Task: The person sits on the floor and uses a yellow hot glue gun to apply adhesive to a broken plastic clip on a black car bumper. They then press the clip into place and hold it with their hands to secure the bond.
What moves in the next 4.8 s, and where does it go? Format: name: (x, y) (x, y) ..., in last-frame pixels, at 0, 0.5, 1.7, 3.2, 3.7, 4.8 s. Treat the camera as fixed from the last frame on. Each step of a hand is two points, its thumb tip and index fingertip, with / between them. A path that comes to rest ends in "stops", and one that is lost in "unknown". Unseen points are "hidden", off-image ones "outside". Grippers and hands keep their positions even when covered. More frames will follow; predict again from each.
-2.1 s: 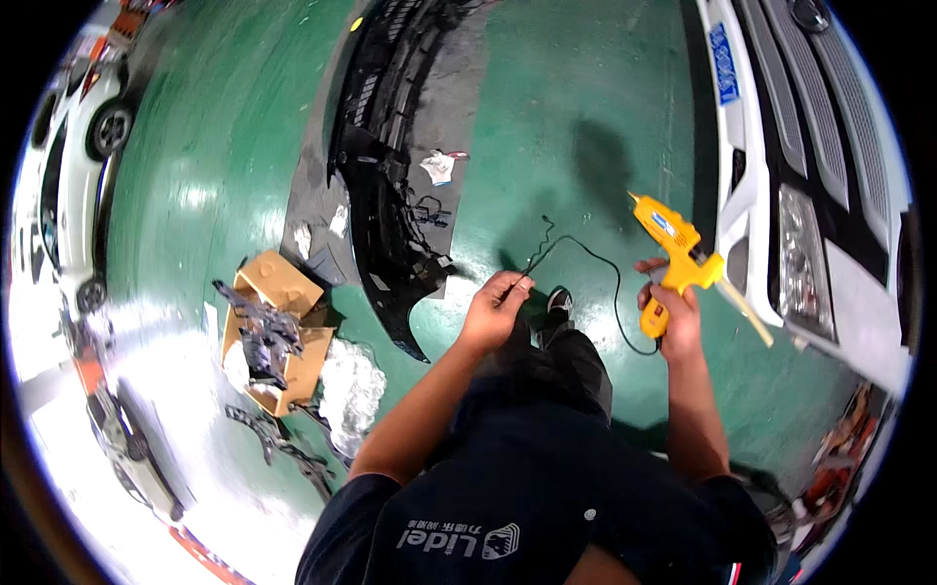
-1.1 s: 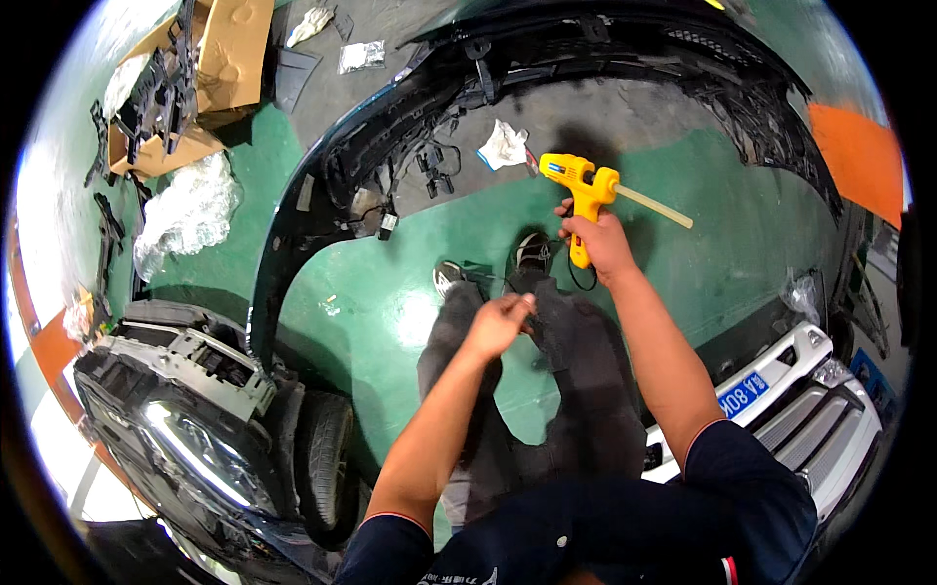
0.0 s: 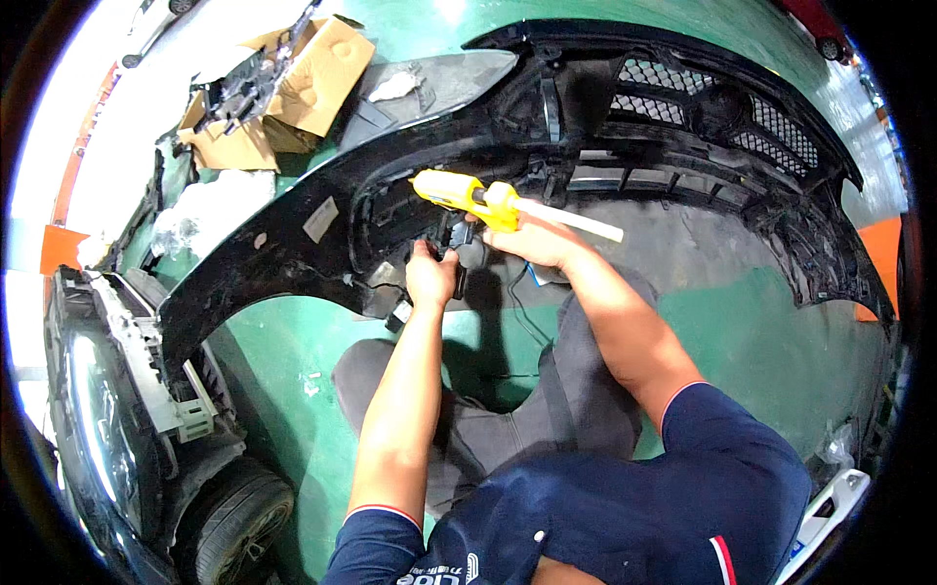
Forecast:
yellow hot glue gun: (476, 197) (483, 188) (514, 160) (553, 203) (541, 245) (534, 250)
black plastic bracket with wired sensor: (445, 241) (451, 230) (471, 230) (460, 225) stops
left hand: (451, 251)/(433, 251) (454, 238)/(437, 227) (479, 247)/(455, 220) (465, 242)/(442, 224) stops
right hand: (489, 240)/(475, 217) (480, 230)/(480, 196) (495, 208)/(499, 176) (533, 253)/(527, 218) (537, 290)/(529, 272) (534, 290)/(534, 275)

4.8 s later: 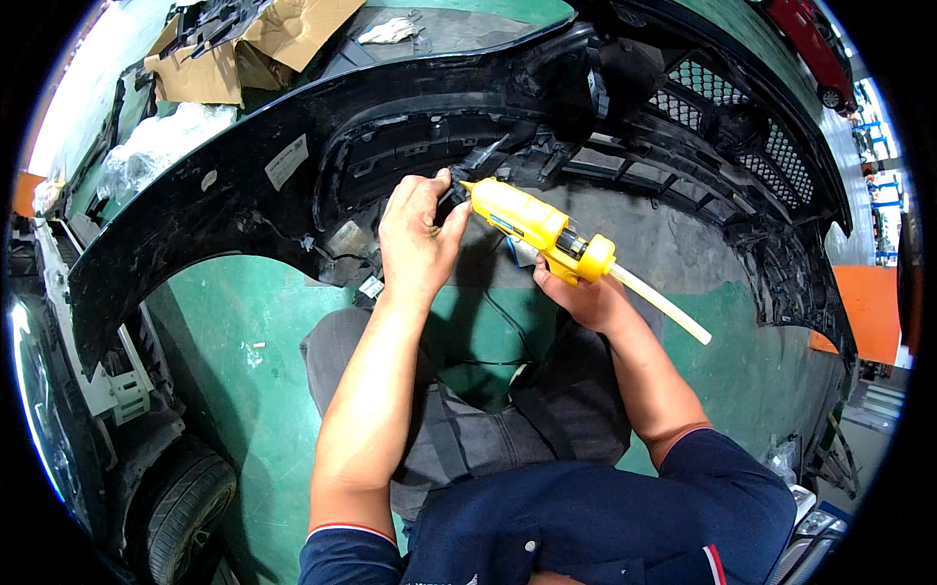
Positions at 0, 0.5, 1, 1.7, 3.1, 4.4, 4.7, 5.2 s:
yellow hot glue gun: (542, 231) (543, 229) (543, 229) (548, 226) (552, 221) (529, 236) stops

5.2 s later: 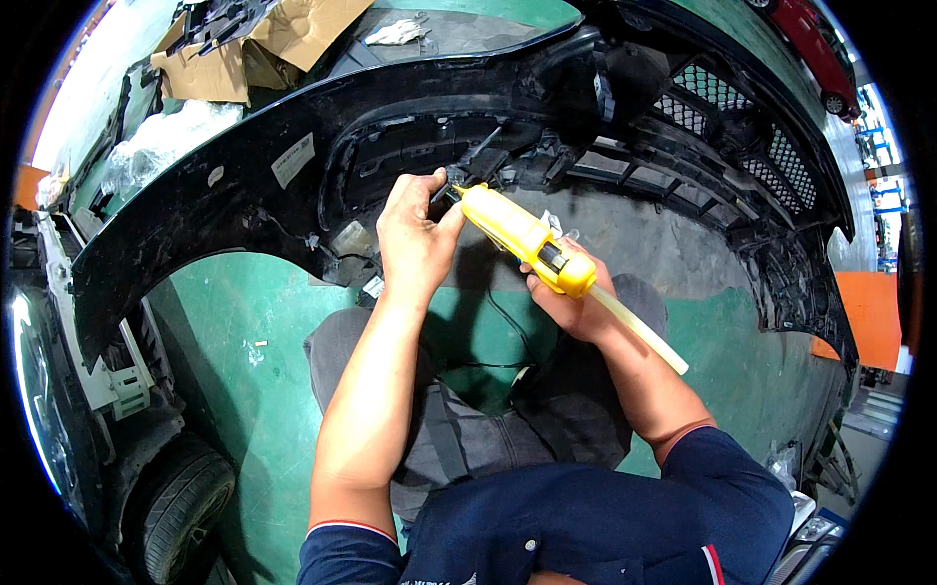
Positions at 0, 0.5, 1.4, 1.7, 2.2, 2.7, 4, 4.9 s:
yellow hot glue gun: (527, 238) (533, 238) (540, 227) (542, 224) (541, 226) (543, 225) (547, 227) (554, 223)

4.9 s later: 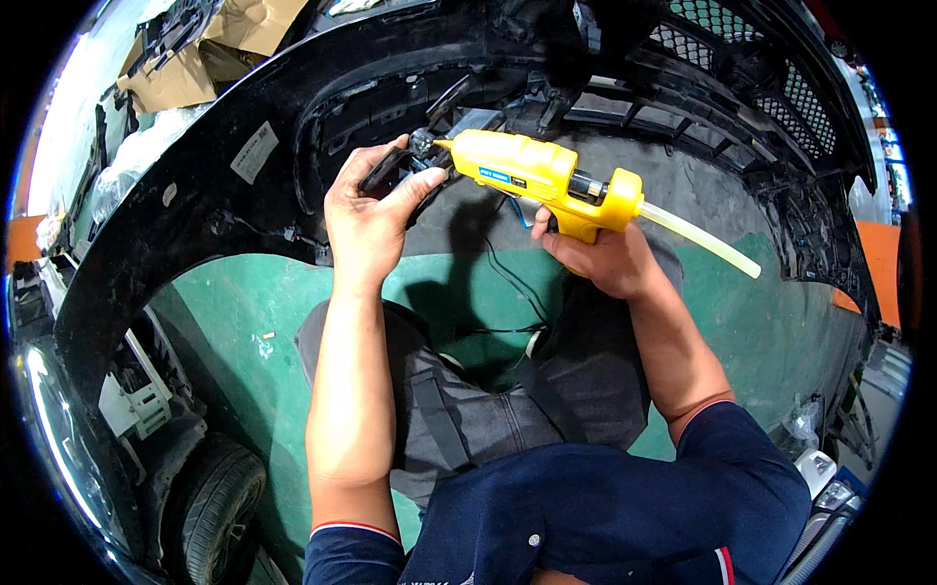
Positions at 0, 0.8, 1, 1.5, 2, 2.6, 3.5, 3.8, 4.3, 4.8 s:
yellow hot glue gun: (546, 178) (545, 175) (545, 174) (547, 173) (541, 179) (680, 187) hidden hidden hidden hidden
black plastic bracket with wired sensor: (423, 148) (423, 146) (422, 146) (423, 146) (421, 148) (402, 146) (413, 150) (476, 174) (471, 170) (466, 169)
left hand: (439, 178)/(409, 148) (441, 177)/(413, 146) (441, 176)/(413, 145) (440, 177)/(412, 146) (435, 176)/(406, 143) (410, 167)/(385, 143) (404, 171)/(400, 147) (479, 206)/(459, 166) (480, 205)/(462, 163) (471, 211)/(453, 169)
right hand: (545, 245)/(538, 220) (545, 243)/(540, 220) (547, 244)/(539, 219) (547, 247)/(541, 220) (550, 235)/(546, 207) (653, 220)/(658, 195) (589, 306)/(581, 312) (617, 303)/(613, 311) (499, 185)/(492, 95) (479, 187)/(481, 143)

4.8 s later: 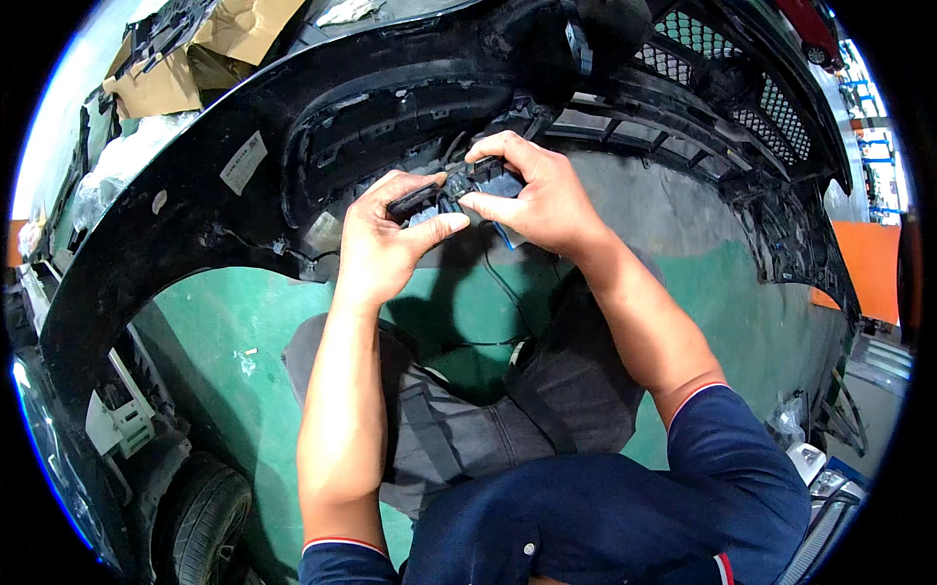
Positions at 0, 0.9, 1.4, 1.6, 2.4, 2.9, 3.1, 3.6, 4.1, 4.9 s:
black plastic bracket with wired sensor: (458, 184) (467, 206) (469, 205) (470, 205) (462, 209) stops
left hand: (463, 225)/(445, 184) (469, 249)/(453, 198) (472, 248)/(454, 199) (471, 250)/(453, 199) (470, 250)/(450, 203) (473, 251)/(452, 205) (472, 250)/(452, 206) stops
right hand: (470, 202)/(473, 158) (488, 220)/(489, 177) (490, 216)/(492, 177) (489, 217)/(491, 177) (485, 224)/(490, 180) (477, 219)/(482, 180) (474, 221)/(479, 183) (473, 221)/(476, 178) (475, 219)/(476, 171) (481, 222)/(482, 178)

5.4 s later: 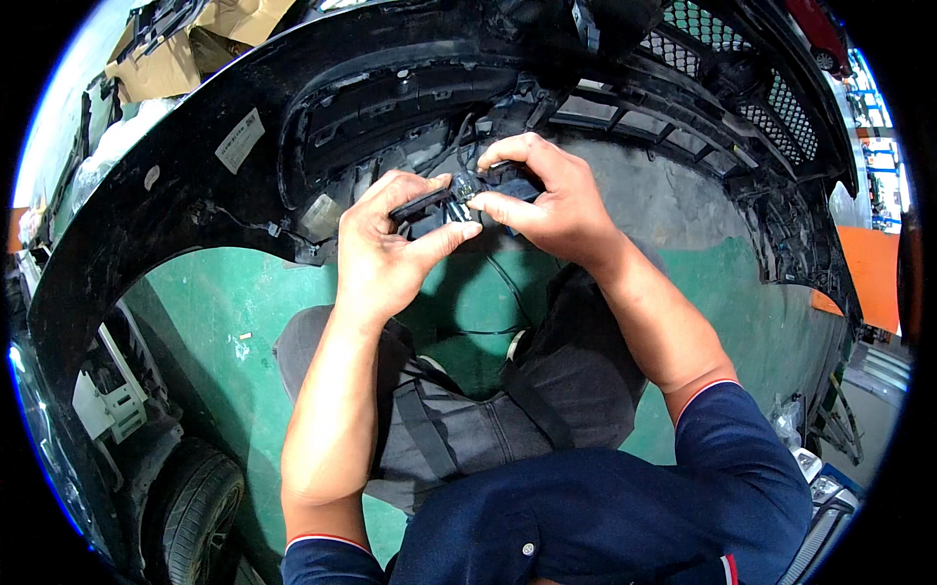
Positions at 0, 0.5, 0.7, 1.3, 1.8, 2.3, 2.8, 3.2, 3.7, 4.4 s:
black plastic bracket with wired sensor: (464, 192) (471, 193) (479, 198) (485, 199) (488, 199) (470, 198) stops
left hand: (473, 234)/(444, 191) (474, 236)/(444, 200) (480, 240)/(448, 210) (487, 242)/(457, 207) (488, 245)/(462, 210) (480, 241)/(447, 208) (481, 243)/(451, 213) (482, 242)/(450, 214) (484, 237)/(454, 201) (478, 242)/(453, 192)
right hand: (484, 203)/(488, 162) (488, 205)/(499, 174) (493, 210)/(509, 182) (499, 214)/(519, 185) (501, 215)/(522, 185) (490, 211)/(495, 165) (493, 217)/(492, 165) stops

